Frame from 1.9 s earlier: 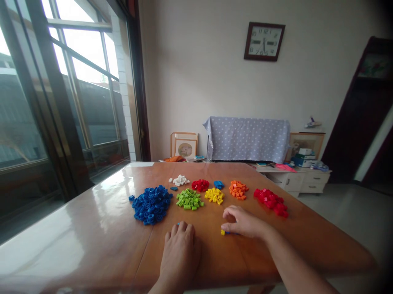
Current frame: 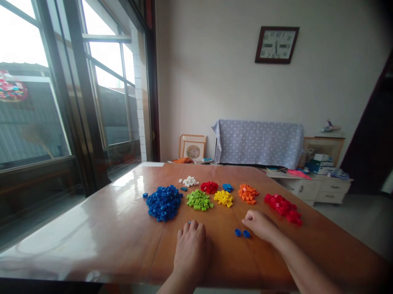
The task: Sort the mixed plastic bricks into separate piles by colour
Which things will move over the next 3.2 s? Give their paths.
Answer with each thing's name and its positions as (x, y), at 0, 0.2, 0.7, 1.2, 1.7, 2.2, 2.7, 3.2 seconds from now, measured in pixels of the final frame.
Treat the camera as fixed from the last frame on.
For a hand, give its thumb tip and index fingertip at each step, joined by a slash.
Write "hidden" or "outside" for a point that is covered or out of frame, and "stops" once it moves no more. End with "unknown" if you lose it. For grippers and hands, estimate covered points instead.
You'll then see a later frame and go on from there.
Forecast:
small teal brick: (238, 222) (233, 220) (213, 228) (206, 232) (207, 219) hidden hidden hidden
left hand: (206, 237)/(205, 239) (206, 237)/(206, 239) (209, 240)/(209, 240) (205, 235)/(207, 239) (206, 222)/(206, 222) (186, 184)/(185, 185) unknown
right hand: (243, 221)/(249, 225) (235, 215)/(235, 221) (216, 225)/(215, 232) (223, 221)/(220, 225) (251, 208)/(250, 213) (248, 205)/(248, 212) (249, 204)/(248, 209) (250, 204)/(248, 208)

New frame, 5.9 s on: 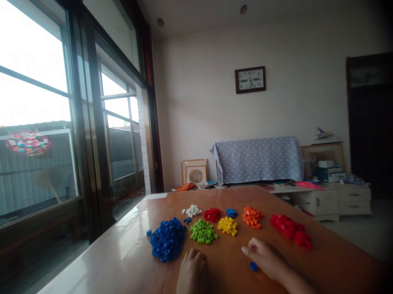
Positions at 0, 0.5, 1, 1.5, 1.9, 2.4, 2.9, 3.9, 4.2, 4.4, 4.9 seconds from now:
round blue brick: (254, 266) (253, 259) (226, 259) (209, 260) hidden hidden hidden hidden hidden hidden hidden
pile of dark blue bricks: (168, 238) (168, 238) (168, 238) (168, 238) (168, 238) (168, 238) (173, 234) (226, 236) (227, 225) (225, 224) (223, 228)
pile of green bricks: (203, 231) (203, 231) (203, 231) (203, 231) (203, 231) (203, 231) (203, 231) (242, 246) (246, 235) stops
pile of yellow bricks: (227, 225) (227, 225) (227, 225) (227, 225) (227, 225) (227, 225) (227, 225) (234, 216) (242, 220) stops
right hand: (246, 248)/(252, 253) (253, 262)/(251, 260) (232, 258)/(227, 256) (209, 252)/(209, 250) (207, 241)/(207, 246) (173, 256)/(176, 237) (168, 250)/(172, 232) (238, 221)/(237, 214) (225, 247)/(225, 251) (222, 254)/(220, 253) outside/(203, 284)

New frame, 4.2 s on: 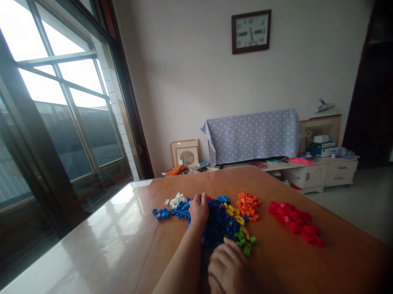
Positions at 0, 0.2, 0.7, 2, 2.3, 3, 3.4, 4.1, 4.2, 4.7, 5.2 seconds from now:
pile of dark blue bricks: (215, 225) (212, 223) (209, 230) (218, 217) (222, 222) (222, 225) (222, 225) (224, 237) (221, 238) (211, 233) (211, 233)
pile of orange bricks: (248, 205) (248, 205) (248, 205) hidden hidden (235, 213) (235, 213) (229, 221) (228, 221) (222, 222) (222, 222)
large pile of red bricks: (295, 221) (295, 221) (295, 221) (295, 221) (295, 221) (295, 221) (273, 218) (226, 212) (222, 214) (221, 212) (232, 214)
left hand: (205, 194)/(206, 200) (194, 195)/(197, 202) (182, 202)/(185, 206) (222, 228)/(211, 205) (223, 229)/(215, 207) (224, 230)/(213, 210) (227, 235)/(215, 208) (224, 230)/(212, 205) (218, 221)/(208, 204) (185, 199)/(188, 200) (186, 205)/(183, 204)
right hand: (210, 267)/(210, 272) (206, 273)/(204, 272) outside unknown

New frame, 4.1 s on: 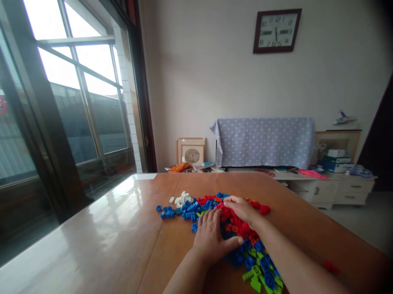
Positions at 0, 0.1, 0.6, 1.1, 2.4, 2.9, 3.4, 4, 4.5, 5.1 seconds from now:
pile of dark blue bricks: (236, 249) (234, 250) (220, 241) (220, 241) (208, 233) (205, 237) (209, 240) (210, 231) (212, 237) (209, 235)
pile of orange bricks: (243, 231) (241, 231) (233, 231) (233, 231) hidden hidden hidden hidden hidden hidden
large pile of red bricks: (238, 220) (233, 221) (231, 219) (243, 223) (232, 213) (232, 214) (241, 220) (240, 215) (238, 222) (239, 225)
small pile of red bricks: (208, 200) (208, 200) (208, 200) (208, 200) (208, 200) (219, 198) hidden hidden hidden hidden
pile of white bricks: (182, 198) (182, 198) (182, 198) (182, 198) hidden (211, 202) (213, 202) (215, 202) (212, 212) (205, 211)
small pile of light blue bricks: (222, 197) (222, 197) (222, 197) (222, 197) (222, 197) (222, 197) (222, 197) (222, 197) (238, 193) (238, 194)
left hand: (240, 242)/(224, 211) (234, 231)/(221, 209) (195, 200)/(197, 202) (195, 206)/(191, 205) unknown
right hand: (226, 203)/(223, 203) (219, 204)/(216, 203) (228, 206)/(224, 205) (301, 238)/(304, 229) (232, 240)/(228, 220) (231, 241)/(228, 221) (230, 248)/(227, 228) (230, 246)/(230, 232) (235, 231)/(234, 223) (241, 223)/(241, 226)

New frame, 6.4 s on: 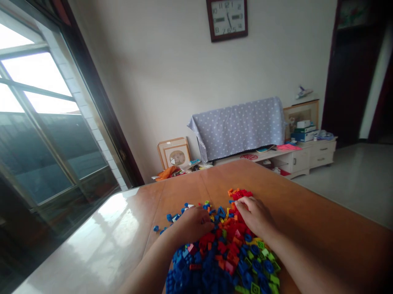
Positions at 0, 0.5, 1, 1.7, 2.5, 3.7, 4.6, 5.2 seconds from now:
pile of dark blue bricks: (193, 270) (194, 275) (193, 264) (195, 280) outside outside (165, 267) outside
large pile of red bricks: (233, 231) (241, 224) (242, 220) (229, 238) (223, 240) (234, 227) (232, 237) (228, 223)
pile of white bricks: hidden (188, 215) (188, 215) (188, 215) (188, 215) hidden (194, 226) (185, 226)
left hand: (212, 226)/(208, 229) (163, 232)/(162, 229) (175, 236)/(172, 226) (190, 247)/(184, 223) (166, 253)/(165, 234) (177, 259)/(176, 246) outside/(215, 248) (187, 253)/(188, 237)
right hand: (239, 202)/(238, 207) (250, 195)/(249, 193) (228, 189)/(232, 187) (212, 210)/(213, 209) (183, 265)/(179, 243) (161, 229)/(162, 222) (197, 213)/(202, 211) (206, 255)/(201, 238)

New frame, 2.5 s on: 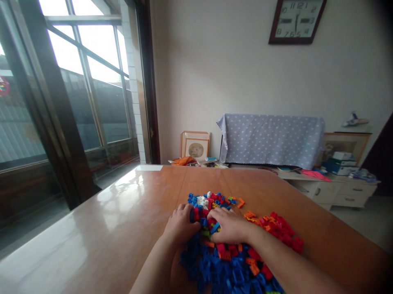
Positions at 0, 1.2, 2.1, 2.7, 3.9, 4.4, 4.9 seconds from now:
pile of dark blue bricks: (212, 265) (203, 265) (196, 236) (212, 272) (210, 274) (203, 266) (204, 268)
pile of green bricks: (287, 270) (287, 270) (287, 270) (287, 270) (287, 270) (279, 271) (256, 265)
large pile of red bricks: (275, 230) (274, 225) (264, 234) (274, 219) (255, 217) (257, 218) (225, 215)
pile of white bricks: (203, 201) hidden (221, 213) (220, 209) (210, 200) stops
left hand: (197, 225)/(195, 210) (209, 233)/(208, 222) (262, 292)/(252, 236) (221, 231)/(221, 219) (206, 211)/(201, 203) (179, 198)/(180, 206) (187, 195)/(198, 198)
right hand: (214, 240)/(209, 222) (189, 205)/(189, 200) (225, 203)/(229, 203) (244, 239)/(236, 224) (269, 221)/(267, 209) (273, 215)/(272, 211) (233, 198)/(231, 196)

